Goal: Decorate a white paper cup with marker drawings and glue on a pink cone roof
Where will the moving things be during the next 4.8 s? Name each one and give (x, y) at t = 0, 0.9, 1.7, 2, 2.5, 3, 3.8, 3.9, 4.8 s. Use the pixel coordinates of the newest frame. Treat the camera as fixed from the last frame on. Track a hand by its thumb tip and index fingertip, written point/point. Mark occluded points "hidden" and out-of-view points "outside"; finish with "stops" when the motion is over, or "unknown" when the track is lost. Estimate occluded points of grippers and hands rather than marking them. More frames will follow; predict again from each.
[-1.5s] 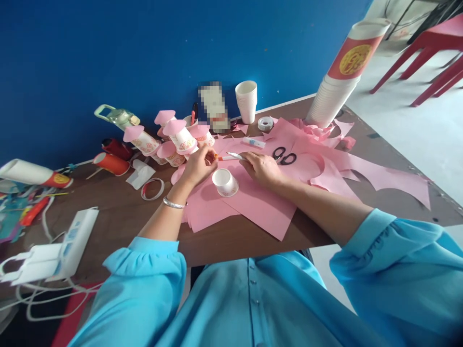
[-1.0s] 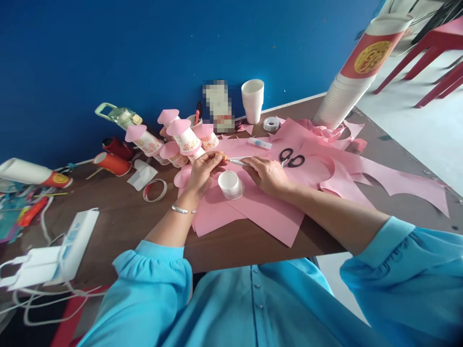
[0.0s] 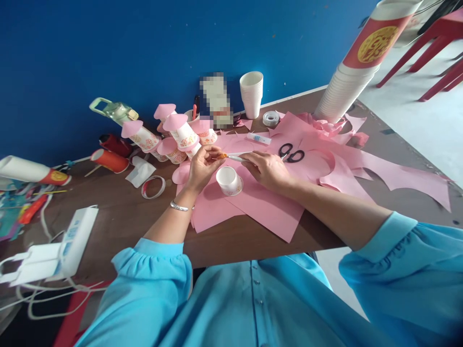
white paper cup with flower drawings: (229, 180) (229, 180) (229, 180) (229, 180) (229, 181) (221, 161) (226, 164) stops
white marker with red end: hidden (232, 154) (237, 151) (254, 122) (258, 139) (257, 146) (249, 202) (248, 198) (251, 194)
white marker with orange cap: (234, 157) (247, 164) stops
left hand: (227, 160)/(218, 150) (227, 162)/(227, 153) (223, 157)/(225, 155) (222, 160)/(223, 156) (223, 189)/(232, 166) (205, 147)/(226, 149) (217, 153)/(227, 158) (217, 153)/(230, 158) (221, 156)/(233, 159)
right hand: (244, 161)/(238, 158) (242, 159)/(239, 161) (253, 142)/(248, 148) (267, 131)/(260, 128) (258, 137)/(259, 139) (257, 139)/(258, 145) (236, 196)/(233, 195) (237, 192)/(232, 192) (239, 184)/(235, 188)

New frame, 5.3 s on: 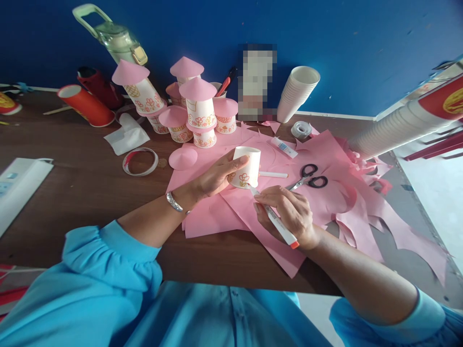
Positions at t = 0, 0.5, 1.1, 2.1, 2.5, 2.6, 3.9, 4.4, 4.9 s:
white marker with red end: (276, 219) (279, 220) (278, 221) (285, 222) (285, 218) (285, 218) (274, 218) (276, 216) (279, 214)

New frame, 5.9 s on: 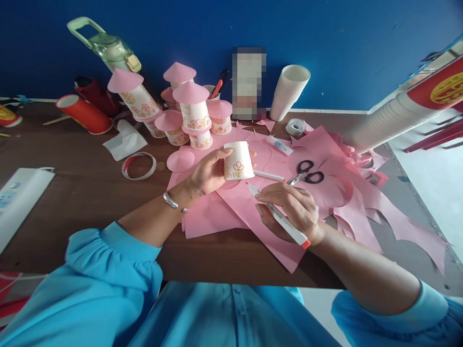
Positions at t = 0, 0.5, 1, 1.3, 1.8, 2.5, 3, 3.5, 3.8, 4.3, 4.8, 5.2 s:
white marker with red end: (280, 217) (272, 214) (268, 211) (270, 216) (270, 213) (269, 211) (272, 211) (277, 215) (275, 217) (273, 214) stops
left hand: (232, 146)/(247, 150) (238, 164)/(246, 159) (242, 159)/(252, 158) (244, 157)/(251, 158) (239, 158)/(251, 153) (238, 158)/(250, 149) (236, 157)/(250, 150) (233, 153)/(245, 144) (230, 148)/(246, 142) (237, 149)/(248, 144) (240, 161)/(251, 142) (242, 162)/(251, 142)
right hand: (261, 200)/(257, 202) (255, 200)/(251, 200) (252, 200)/(247, 198) (252, 202)/(249, 204) (253, 200)/(249, 200) (254, 200)/(249, 199) (255, 198)/(251, 199) (258, 200)/(254, 203) (257, 203)/(252, 204) (256, 201)/(251, 199) stops

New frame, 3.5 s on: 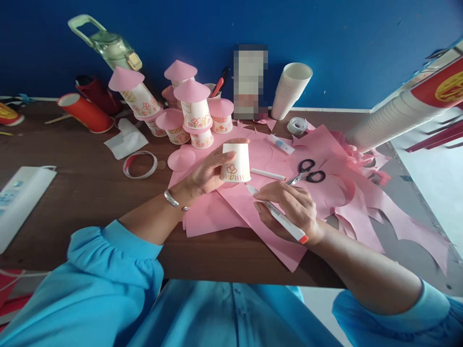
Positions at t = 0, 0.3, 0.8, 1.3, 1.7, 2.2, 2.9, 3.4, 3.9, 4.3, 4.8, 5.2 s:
left hand: (234, 152)/(246, 143) (231, 146)/(247, 141) (238, 148)/(249, 143) (241, 159)/(252, 141) (243, 160)/(252, 141) (242, 158)/(251, 139) (238, 159)/(251, 141) (236, 160)/(251, 141) (239, 154)/(251, 142) (233, 150)/(244, 142) (238, 155)/(248, 143) (238, 156)/(247, 142)

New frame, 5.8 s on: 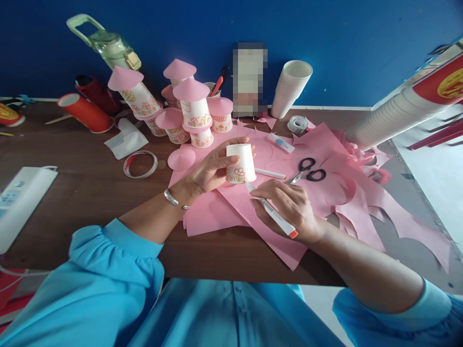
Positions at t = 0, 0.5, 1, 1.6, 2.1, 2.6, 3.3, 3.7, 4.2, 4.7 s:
left hand: (241, 158)/(251, 140) (238, 158)/(249, 140) (239, 158)/(250, 141) (237, 158)/(248, 141) (235, 157)/(248, 141) (234, 158)/(248, 141) (232, 151)/(243, 143) (236, 152)/(247, 143) (238, 156)/(249, 146) (237, 156)/(250, 144)

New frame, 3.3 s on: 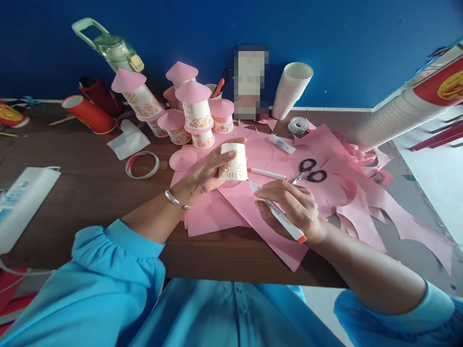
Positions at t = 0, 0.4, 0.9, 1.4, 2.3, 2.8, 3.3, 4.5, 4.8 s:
white paper cup with flower drawings: (234, 162) (237, 164) (239, 166) (239, 166) (239, 166) (238, 166) (234, 162) (250, 160) (251, 155)
white marker with red end: (277, 212) (276, 211) (271, 210) (272, 214) (275, 211) (277, 215) (283, 199) (282, 187) (284, 182)
left hand: (234, 152)/(244, 144) (237, 153)/(248, 144) (239, 157)/(250, 147) (238, 157)/(251, 145) (237, 156)/(252, 146) (235, 157)/(250, 145) (226, 150)/(245, 142) (245, 171)/(260, 149) (251, 176)/(261, 157)
right hand: (261, 198)/(255, 198) (258, 197)/(255, 199) (254, 197)/(251, 197) (256, 200)/(251, 202) (259, 196)/(254, 198) (260, 197)/(256, 202) (265, 193)/(257, 190) (270, 177)/(269, 184) (269, 174)/(270, 177)

